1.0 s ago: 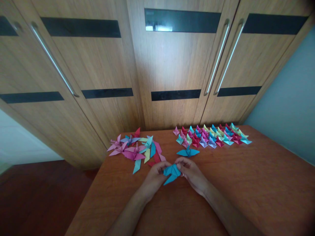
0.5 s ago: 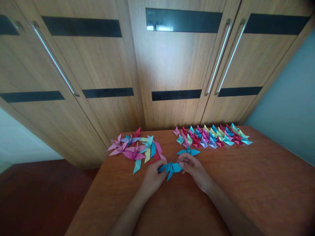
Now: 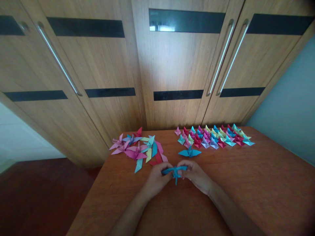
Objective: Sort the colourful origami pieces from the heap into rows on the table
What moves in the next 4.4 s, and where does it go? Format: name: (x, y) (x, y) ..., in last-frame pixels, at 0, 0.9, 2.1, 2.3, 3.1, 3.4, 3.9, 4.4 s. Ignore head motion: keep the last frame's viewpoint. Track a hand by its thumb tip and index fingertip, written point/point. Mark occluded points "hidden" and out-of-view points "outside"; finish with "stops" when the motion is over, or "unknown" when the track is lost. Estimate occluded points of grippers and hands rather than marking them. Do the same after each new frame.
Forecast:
blue origami crane: (176, 172) (177, 172) (176, 164) (175, 162) (174, 164) (175, 163) (196, 150) (204, 151)
left hand: (174, 173)/(176, 174) (173, 172)/(174, 172) (169, 164)/(168, 170) (167, 161)/(167, 169) (171, 164)/(170, 171) (174, 167)/(168, 177) (168, 162)/(172, 175) (171, 163)/(174, 177)
right hand: (179, 173)/(177, 170) (186, 173)/(182, 171) (189, 159)/(188, 165) (188, 157)/(189, 165) (179, 168)/(181, 171) (180, 167)/(182, 171) (200, 157)/(203, 162) (208, 153)/(211, 156)

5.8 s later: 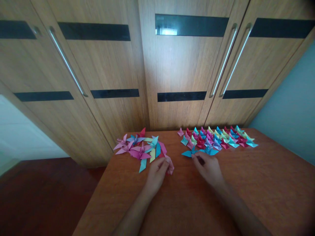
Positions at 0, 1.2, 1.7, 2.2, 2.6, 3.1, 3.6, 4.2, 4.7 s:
magenta origami crane: (140, 154) (172, 159) (174, 165) (173, 173) (177, 174) (177, 172) (176, 173) (177, 177) (177, 176)
left hand: (170, 159)/(174, 170) (167, 161)/(167, 161) (166, 163)/(165, 156) (173, 175)/(173, 175) (169, 174)/(170, 176) (168, 170)/(167, 177) (173, 171)/(172, 173) stops
right hand: (194, 156)/(193, 160) (180, 161)/(174, 162) (178, 164)/(176, 167) (177, 173)/(175, 174) (188, 171)/(183, 173) (185, 172)/(183, 174) (179, 167)/(178, 172) (180, 173)/(180, 174) (181, 173)/(182, 172)

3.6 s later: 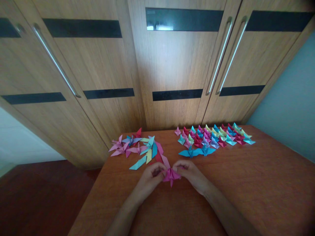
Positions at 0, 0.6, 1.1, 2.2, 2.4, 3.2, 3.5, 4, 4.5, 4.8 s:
magenta origami crane: (171, 175) (172, 179) (172, 179) (170, 168) (169, 167) (167, 161) (166, 161) (169, 163) (217, 145) (224, 152)
left hand: (168, 172)/(167, 175) (169, 173)/(168, 177) (168, 174)/(166, 177) (169, 172)/(168, 171) (166, 171)/(166, 170) (160, 163)/(161, 168) (161, 163)/(162, 168) (165, 165)/(166, 170) (160, 161)/(167, 170) (160, 161)/(167, 170)
right hand: (174, 169)/(173, 173) (175, 175)/(175, 175) (176, 174)/(177, 174) (174, 171)/(172, 168) (177, 168)/(176, 167) (184, 155)/(182, 159) (176, 164)/(176, 166) (174, 167)/(175, 171) (221, 152)/(223, 152) (229, 158)/(230, 156)

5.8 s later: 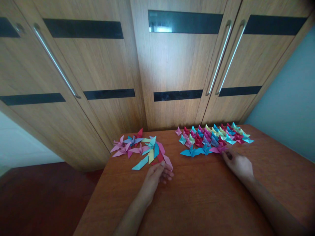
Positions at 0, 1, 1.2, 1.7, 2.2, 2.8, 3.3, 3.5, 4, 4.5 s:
mint green origami crane: (152, 144) (152, 144) (152, 144) (152, 144) (152, 144) (152, 144) (152, 144) (152, 144) (152, 144) (148, 155)
left hand: (165, 161)/(171, 170) (165, 161)/(171, 170) (166, 161)/(171, 170) (158, 159)/(161, 162) (136, 150)/(131, 145) (132, 151)/(132, 148) (129, 147)/(128, 144) (129, 147)/(128, 143) (133, 148)/(131, 145) (127, 151)/(127, 147)
right hand: (223, 154)/(225, 153) (223, 154)/(225, 154) (223, 154)/(225, 154) (194, 156)/(194, 159) (177, 167)/(178, 171) (177, 167)/(177, 171) (177, 166)/(178, 171) (177, 167)/(178, 171) (171, 158)/(169, 160) (157, 153)/(154, 155)

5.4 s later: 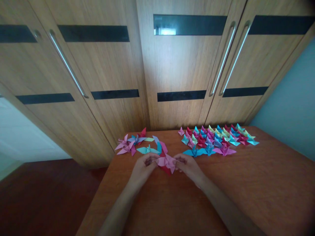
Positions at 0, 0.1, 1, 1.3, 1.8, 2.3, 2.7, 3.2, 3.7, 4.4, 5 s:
light pink origami crane: (167, 162) (171, 164) (176, 171) (176, 172) (176, 168) (175, 167) (174, 163) (175, 166) (176, 166) (174, 159) (170, 156)
left hand: (160, 161)/(161, 158) (165, 165)/(167, 164) (173, 171)/(175, 174) (173, 169)/(173, 171) (170, 167)/(168, 168) (168, 165)/(166, 167) (173, 165)/(171, 166) (172, 172)/(173, 170) (168, 169)/(170, 174) (163, 161)/(164, 163) (162, 159)/(164, 160)
right hand: (172, 161)/(172, 163) (176, 163)/(176, 165) (178, 171)/(177, 172) (179, 167)/(180, 171) (183, 165)/(182, 165) (182, 164)/(183, 166) (177, 165)/(177, 166) (182, 170)/(181, 165) (187, 163)/(183, 164) (187, 158)/(187, 160) (186, 158)/(186, 158)

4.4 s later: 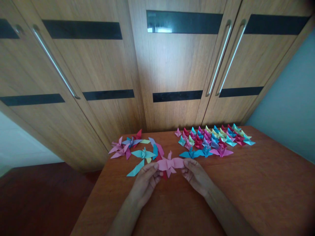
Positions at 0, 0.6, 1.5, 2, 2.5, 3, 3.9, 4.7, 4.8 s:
light pink origami crane: (170, 165) (166, 161) (245, 146) (241, 155) (237, 152) (236, 150) (239, 151) stops
left hand: (159, 165)/(159, 168) (158, 163)/(160, 165) (167, 167)/(172, 172) (166, 167)/(171, 172) (166, 167)/(171, 172) (166, 167)/(171, 172) (142, 154)/(144, 153) (141, 154)/(141, 154) (145, 154)/(144, 154)
right hand: (184, 162)/(184, 164) (183, 162)/(183, 162) (251, 154)/(253, 153) (247, 159)/(249, 159) (242, 155)/(243, 155) (240, 153)/(242, 152) (177, 163)/(179, 170) (173, 168)/(175, 175) (173, 166)/(173, 172)

